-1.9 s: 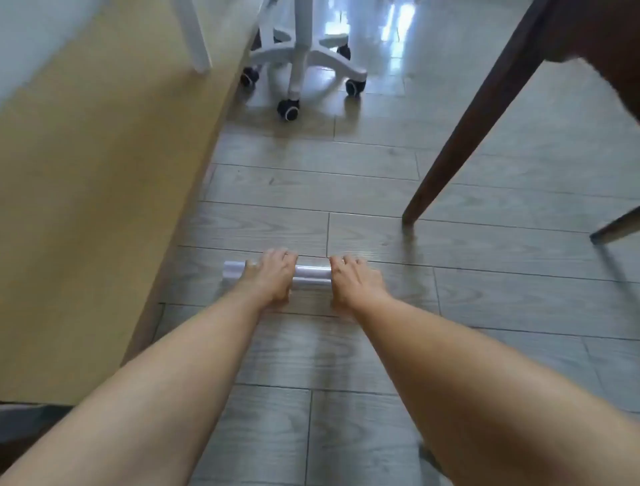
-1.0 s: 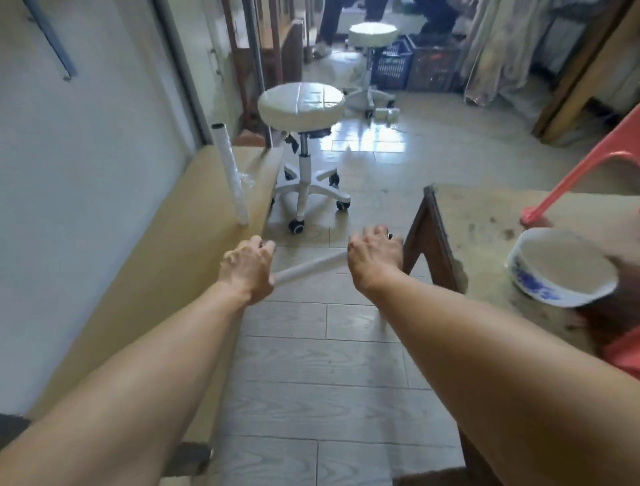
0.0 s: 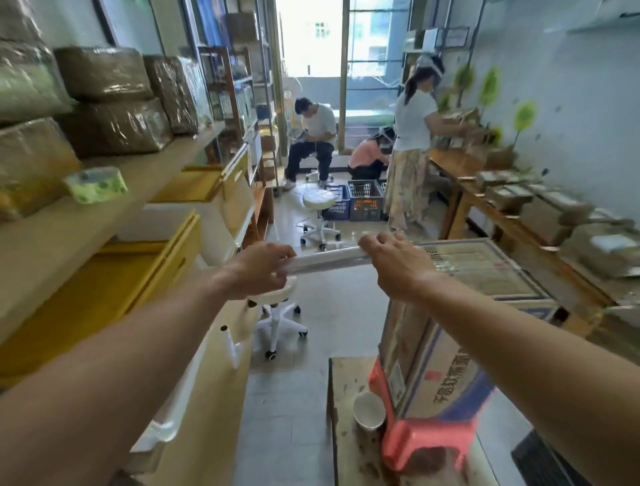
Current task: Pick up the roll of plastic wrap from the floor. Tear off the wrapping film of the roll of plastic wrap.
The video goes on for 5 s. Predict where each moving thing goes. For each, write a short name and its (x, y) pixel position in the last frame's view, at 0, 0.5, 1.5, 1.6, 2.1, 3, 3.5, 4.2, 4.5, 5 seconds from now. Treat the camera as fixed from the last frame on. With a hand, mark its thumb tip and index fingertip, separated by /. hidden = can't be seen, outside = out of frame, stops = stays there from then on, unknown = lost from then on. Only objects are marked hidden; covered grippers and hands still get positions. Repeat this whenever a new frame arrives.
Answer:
roll of clear plastic wrap: (320, 262) (400, 289) (529, 334) (510, 329) (433, 342) (393, 447) (394, 455) (433, 447) (444, 434) (451, 422)
left hand: (284, 275)/(294, 261) (382, 312)/(387, 300) (540, 357)/(530, 314) (526, 358)/(511, 308) (479, 357)/(429, 318) (407, 414)/(390, 396) (399, 420)/(385, 412) (408, 430)/(402, 428) (417, 424)/(412, 419) (419, 401)/(400, 389)
right hand: (384, 259)/(360, 239) (476, 263)/(458, 239) (553, 319)/(542, 325) (536, 316)/(535, 327) (449, 343)/(457, 357) (444, 364)/(441, 384) (451, 348)/(457, 369) (446, 372)/(451, 359) (468, 374)/(459, 336) (487, 441)/(503, 456)

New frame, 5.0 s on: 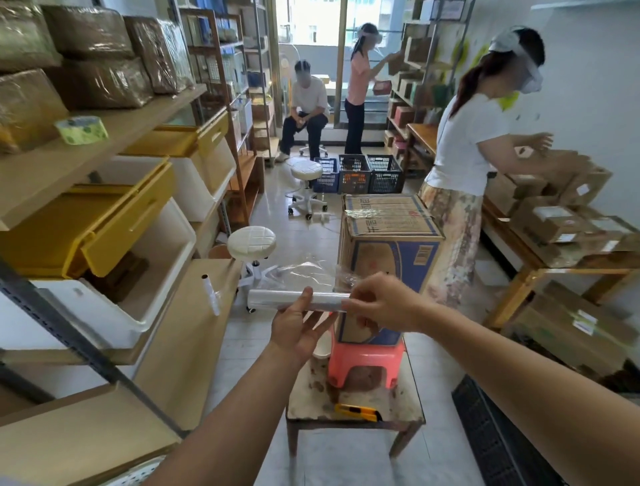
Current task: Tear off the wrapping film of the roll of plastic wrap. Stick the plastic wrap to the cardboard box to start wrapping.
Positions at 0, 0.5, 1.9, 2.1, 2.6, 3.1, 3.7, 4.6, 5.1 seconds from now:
roll of clear plastic wrap: (330, 302) (352, 272) (384, 269) (368, 273) (343, 278) (334, 269) (339, 267) (349, 274) (360, 275)
left hand: (313, 291)/(309, 290) (303, 291)/(312, 298) (327, 234)/(331, 238) (318, 235)/(323, 236) (313, 233)/(312, 233) (327, 223)/(330, 223) (340, 218)/(337, 219) (341, 204)/(359, 235) (344, 200)/(363, 231)
right hand: (341, 304)/(351, 314) (349, 267)/(351, 269) (370, 253)/(371, 254) (358, 260)/(361, 263) (340, 270)/(361, 257) (341, 266)/(356, 234) (342, 259)/(352, 250) (358, 267)/(364, 256) (356, 266)/(377, 249)

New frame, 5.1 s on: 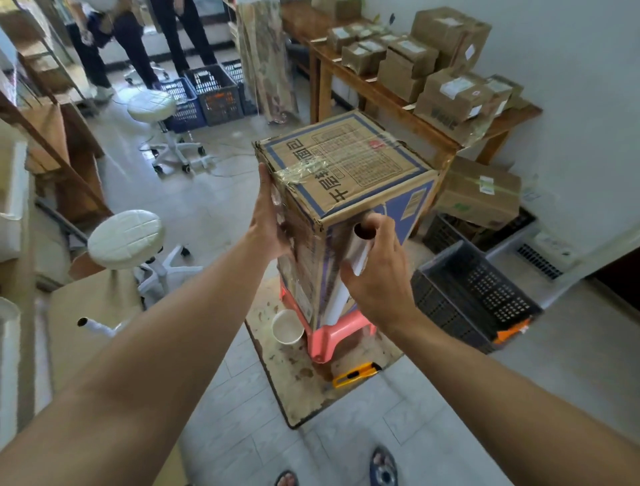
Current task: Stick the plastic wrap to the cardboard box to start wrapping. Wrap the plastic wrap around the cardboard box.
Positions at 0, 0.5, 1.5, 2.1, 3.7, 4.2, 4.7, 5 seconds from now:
roll of clear plastic wrap: (348, 275) (372, 264) (396, 251) (422, 237) (411, 198) (393, 185) (376, 166) (371, 163)
left hand: (272, 160)/(306, 192) (279, 149)/(309, 180) (286, 154)/(318, 170) (287, 157)/(317, 172) unknown
right hand: (335, 261)/(359, 225) (362, 252)/(381, 221) (378, 260)/(392, 225) (404, 231)/(422, 203) (405, 192)/(399, 183) (390, 197)/(386, 175) (381, 174)/(370, 155) (371, 172)/(363, 157)

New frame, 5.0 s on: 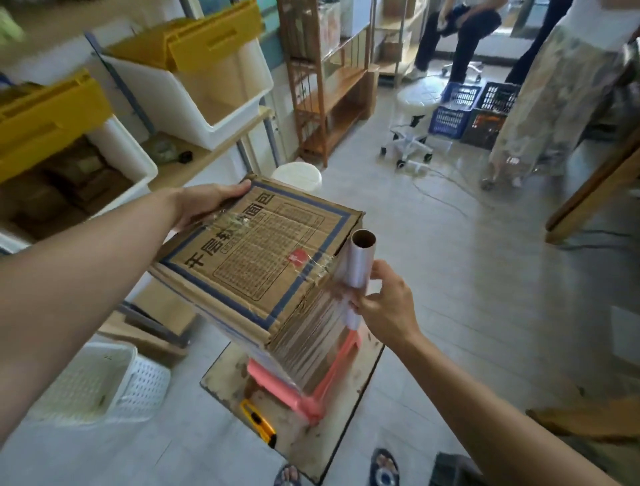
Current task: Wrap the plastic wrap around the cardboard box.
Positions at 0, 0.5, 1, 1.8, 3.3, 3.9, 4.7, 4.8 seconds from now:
roll of clear plastic wrap: (358, 281) (367, 270) (363, 247) (338, 235) (292, 219) (282, 206) (264, 203) (258, 206)
left hand: (253, 187)/(252, 219) (251, 190)/(256, 217) (255, 187)/(257, 211) (257, 175)/(263, 188) (251, 170)/(255, 205) (244, 177)/(253, 190) (265, 185)/(217, 184) (265, 184)/(214, 183)
right hand: (346, 289)/(357, 267) (354, 276)/(363, 258) (360, 258)/(348, 237) (347, 253)/(331, 239) (302, 223)/(290, 224) (298, 213)/(280, 212) (277, 208)/(260, 211) (270, 209)/(252, 211)

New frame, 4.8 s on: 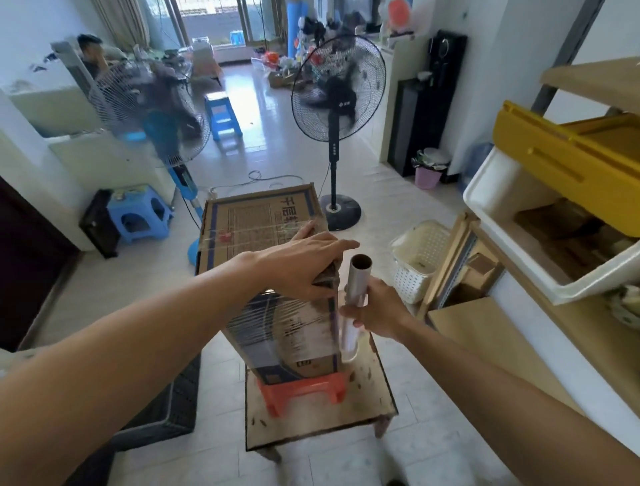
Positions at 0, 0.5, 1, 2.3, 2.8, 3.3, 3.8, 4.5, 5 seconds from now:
roll of clear plastic wrap: (354, 304) (352, 277) (354, 269) (344, 257) (341, 254) (342, 249) (352, 241) (347, 239) (347, 237)
left hand: (335, 289)/(356, 241) (344, 279)/(359, 219) (349, 275)/(358, 220) (352, 243)/(304, 203) (344, 249)/(304, 199) (336, 243)/(332, 204) (334, 242)/(327, 203) (337, 235)/(314, 199) (337, 232)/(320, 201)
right hand: (340, 309)/(349, 293) (348, 300)/(340, 287) (352, 285)/(342, 274) (330, 262)/(331, 244) (337, 259)/(328, 237) (338, 249)/(331, 226) (341, 236)/(332, 208) (341, 226)/(321, 214) (340, 223)/(332, 213)

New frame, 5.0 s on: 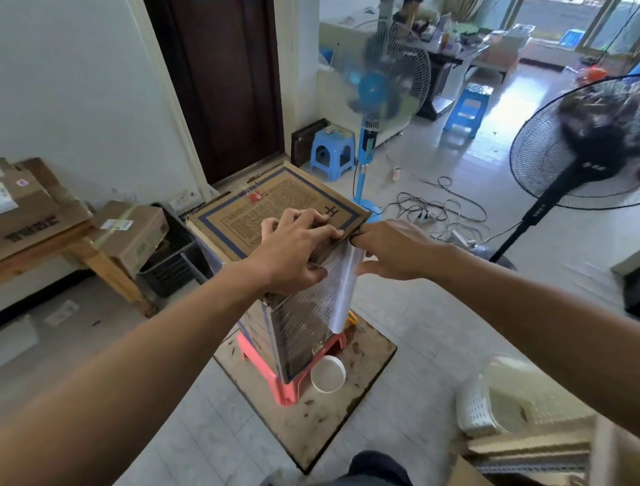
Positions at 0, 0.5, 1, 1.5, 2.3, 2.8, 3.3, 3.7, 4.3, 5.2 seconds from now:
roll of clear plastic wrap: (346, 285) (357, 274) (358, 271) (373, 262) (379, 262) (345, 286) (350, 277) (366, 265) (348, 225) (290, 206)
left hand: (329, 268)/(345, 229) (340, 255)/(349, 234) (341, 253)/(345, 232) (338, 248)/(318, 219) (320, 260)/(292, 328) (338, 321)/(339, 313) (355, 317)/(354, 296) (366, 303)/(363, 289) (350, 267)/(342, 254) (297, 235)/(289, 233)
right hand: (351, 265)/(356, 251) (359, 263)/(365, 250) (361, 259)/(370, 246) (364, 256)/(373, 239) (373, 256)/(358, 252) (373, 253)/(374, 243) (373, 239)/(368, 239) (397, 224)/(384, 226) (378, 190)/(360, 194) (303, 163)/(301, 163)

